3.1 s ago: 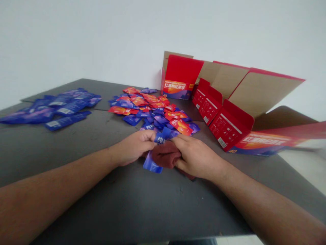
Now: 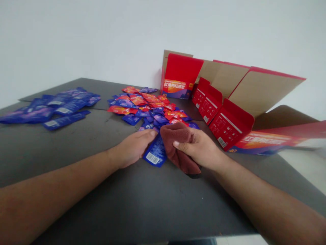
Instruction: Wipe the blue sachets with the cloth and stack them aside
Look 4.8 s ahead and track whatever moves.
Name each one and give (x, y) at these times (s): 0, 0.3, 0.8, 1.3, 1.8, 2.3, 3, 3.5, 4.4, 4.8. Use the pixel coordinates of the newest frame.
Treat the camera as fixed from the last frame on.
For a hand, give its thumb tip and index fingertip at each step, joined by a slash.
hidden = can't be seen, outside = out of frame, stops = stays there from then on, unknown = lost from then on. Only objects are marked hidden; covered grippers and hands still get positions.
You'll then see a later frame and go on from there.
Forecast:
reddish-brown cloth: (178, 145) (178, 145) (179, 137) (167, 152) (162, 162) (168, 149) (165, 156) (171, 144) (165, 156) (164, 157)
right hand: (170, 145)/(170, 140) (170, 144)/(170, 141) (182, 142)/(179, 135) (176, 153)/(173, 149) (172, 158)/(169, 153) (176, 152)/(172, 147) (174, 155)/(172, 150) (176, 150)/(175, 145) (175, 153)/(173, 149) (175, 154)/(173, 149)

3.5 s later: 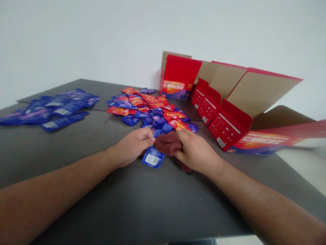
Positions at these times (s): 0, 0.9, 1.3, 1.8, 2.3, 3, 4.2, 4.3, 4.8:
reddish-brown cloth: (170, 144) (163, 156) (163, 158) (170, 143) (176, 137) (178, 135) (178, 135) (176, 137) (164, 151)
right hand: (175, 150)/(173, 146) (173, 153)/(172, 149) (174, 154)/(172, 150) (175, 148)/(174, 144) (178, 139)/(174, 132) (179, 138)/(175, 130) (178, 139)/(173, 131) (178, 140)/(173, 133) (171, 157)/(170, 152)

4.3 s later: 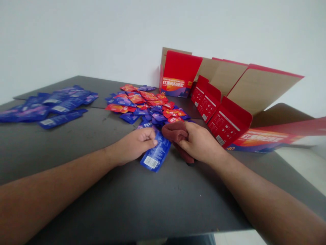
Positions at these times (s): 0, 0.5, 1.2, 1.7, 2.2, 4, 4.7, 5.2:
reddish-brown cloth: (176, 135) (164, 149) (163, 150) (158, 159) (165, 147) hidden hidden (174, 138)
blue sachet: (157, 150) (155, 143) (155, 143) (154, 142) (156, 143) (149, 136) (38, 75) hidden
left hand: (158, 142)/(150, 144) (155, 136)/(149, 139) (155, 136)/(149, 139) (155, 136)/(149, 138) (154, 135)/(149, 138) (148, 129)/(142, 130) (35, 75)/(28, 78) (69, 93)/(63, 94)
right hand: (178, 137)/(172, 130) (171, 154)/(170, 149) (170, 155)/(169, 149) (169, 157)/(168, 152) (172, 153)/(170, 148) unknown

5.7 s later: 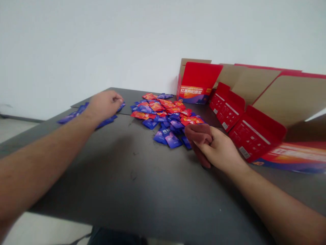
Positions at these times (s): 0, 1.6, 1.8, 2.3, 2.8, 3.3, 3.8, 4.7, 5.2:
reddish-brown cloth: (199, 139) (202, 136) (199, 140) (186, 149) (190, 147) (185, 151) (188, 148) (178, 164) (188, 149)
blue sachet: (172, 139) hidden (175, 147) (174, 159) (173, 162) (170, 157) (174, 159) stops
right hand: (198, 139)/(194, 130) (203, 136)/(200, 125) (200, 141)/(193, 130) (191, 153)/(192, 149) (195, 151)/(193, 147) (192, 155)/(191, 151) (194, 151)/(193, 147) (191, 161)/(188, 158) (193, 156)/(192, 153)

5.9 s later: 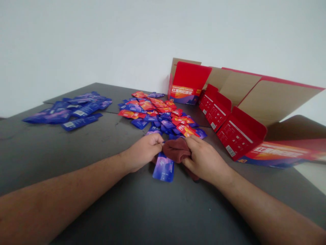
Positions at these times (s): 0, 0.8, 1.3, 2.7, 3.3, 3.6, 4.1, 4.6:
reddish-brown cloth: (177, 150) (174, 157) (173, 159) (171, 163) (175, 155) (175, 154) (174, 157) (169, 166)
right hand: (183, 157)/(182, 154) (183, 159)/(181, 155) (183, 160)/(181, 157) (182, 163)/(180, 159) (184, 160)/(181, 156) (184, 159)/(182, 155) (182, 161)/(180, 157) (181, 166)/(178, 161)

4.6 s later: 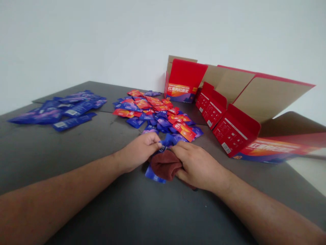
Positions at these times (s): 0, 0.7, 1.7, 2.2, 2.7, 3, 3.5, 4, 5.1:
reddish-brown cloth: (166, 165) (167, 162) (171, 153) (164, 170) (167, 164) (165, 172) (171, 157) (166, 170) (168, 161)

